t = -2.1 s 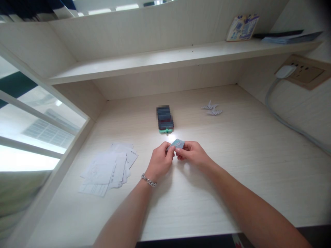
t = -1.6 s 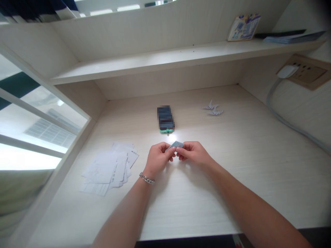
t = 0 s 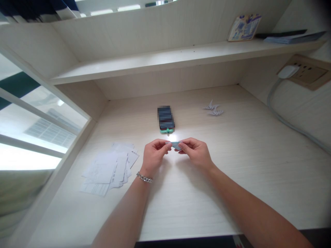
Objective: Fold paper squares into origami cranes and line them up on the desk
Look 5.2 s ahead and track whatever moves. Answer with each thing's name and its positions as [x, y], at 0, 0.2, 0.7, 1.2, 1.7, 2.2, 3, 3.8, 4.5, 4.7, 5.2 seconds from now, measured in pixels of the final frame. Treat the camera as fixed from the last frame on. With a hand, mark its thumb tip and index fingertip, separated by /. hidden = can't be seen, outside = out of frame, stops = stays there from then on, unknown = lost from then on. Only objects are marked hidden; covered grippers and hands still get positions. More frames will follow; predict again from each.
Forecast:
left hand: [173, 145]/[171, 143] [169, 141]/[170, 142] [176, 146]/[175, 146] [176, 147]/[176, 145] [176, 148]/[176, 146] [177, 147]/[174, 146] [178, 152]/[176, 149] [180, 152]/[179, 152] [177, 148]/[175, 147] stops
right hand: [180, 145]/[178, 145] [180, 145]/[178, 146] [176, 151]/[176, 145] [178, 150]/[176, 145] [179, 147]/[177, 145] [178, 150]/[176, 148] [178, 148]/[177, 147] stops

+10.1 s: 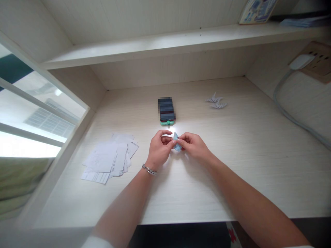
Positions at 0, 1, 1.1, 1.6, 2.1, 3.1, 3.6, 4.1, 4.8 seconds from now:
blue folded origami paper: [177, 143] [173, 141] [173, 141] [174, 141] [175, 142] [175, 140] [175, 135] stops
left hand: [178, 141]/[172, 134] [174, 137]/[172, 137] [174, 136]/[172, 137] [176, 139]/[175, 142] [173, 135]/[173, 142] [172, 134]/[174, 140] [178, 140]/[176, 133] [174, 137]/[171, 132] [177, 139]/[173, 132]
right hand: [177, 141]/[178, 143] [171, 145]/[176, 147] [172, 144]/[176, 148] [176, 139]/[176, 146] [178, 139]/[177, 145] [177, 139]/[179, 143] [180, 137]/[178, 132] stops

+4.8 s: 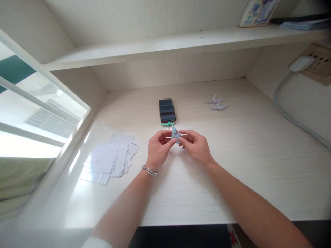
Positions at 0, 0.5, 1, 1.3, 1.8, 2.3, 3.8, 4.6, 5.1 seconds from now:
blue folded origami paper: [175, 135] [176, 135] [176, 140] [177, 140] [174, 140] [174, 145] [176, 137] stops
left hand: [177, 140]/[174, 133] [176, 143]/[178, 139] [176, 142]/[174, 138] [178, 141]/[172, 134] [177, 139]/[169, 134] [171, 136]/[165, 130] [176, 141]/[172, 134] [176, 142]/[172, 134] [178, 144]/[177, 141]
right hand: [179, 138]/[178, 132] [185, 135]/[180, 139] [178, 141]/[181, 137] [179, 140]/[184, 136] [175, 143]/[178, 137] [175, 147]/[177, 139] [181, 138]/[181, 134] [179, 141]/[181, 139] [179, 142]/[181, 140]

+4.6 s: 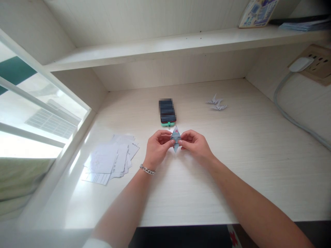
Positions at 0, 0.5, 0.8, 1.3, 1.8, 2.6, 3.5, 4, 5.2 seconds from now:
blue folded origami paper: [176, 138] [176, 139] [176, 139] [175, 141] [174, 141] [174, 141] [177, 145] [176, 141] [176, 141]
left hand: [176, 142]/[172, 135] [178, 144]/[177, 141] [177, 145]/[176, 142] [176, 141]/[170, 137] [177, 140]/[170, 134] [174, 138]/[168, 132] [177, 141]/[172, 136] [170, 136]/[171, 132] [176, 141]/[175, 138]
right hand: [179, 142]/[182, 140] [179, 143]/[181, 140] [182, 145]/[179, 143] [181, 144]/[177, 146] [176, 145]/[182, 142] [175, 142]/[177, 145] [179, 139]/[178, 143] [181, 139]/[177, 138] [180, 141]/[178, 137]

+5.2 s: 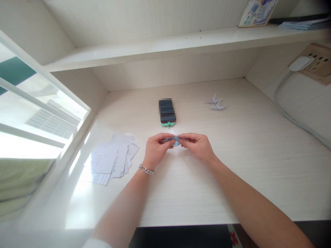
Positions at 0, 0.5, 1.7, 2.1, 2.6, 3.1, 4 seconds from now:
blue folded origami paper: [176, 141] [176, 144] [178, 148] stops

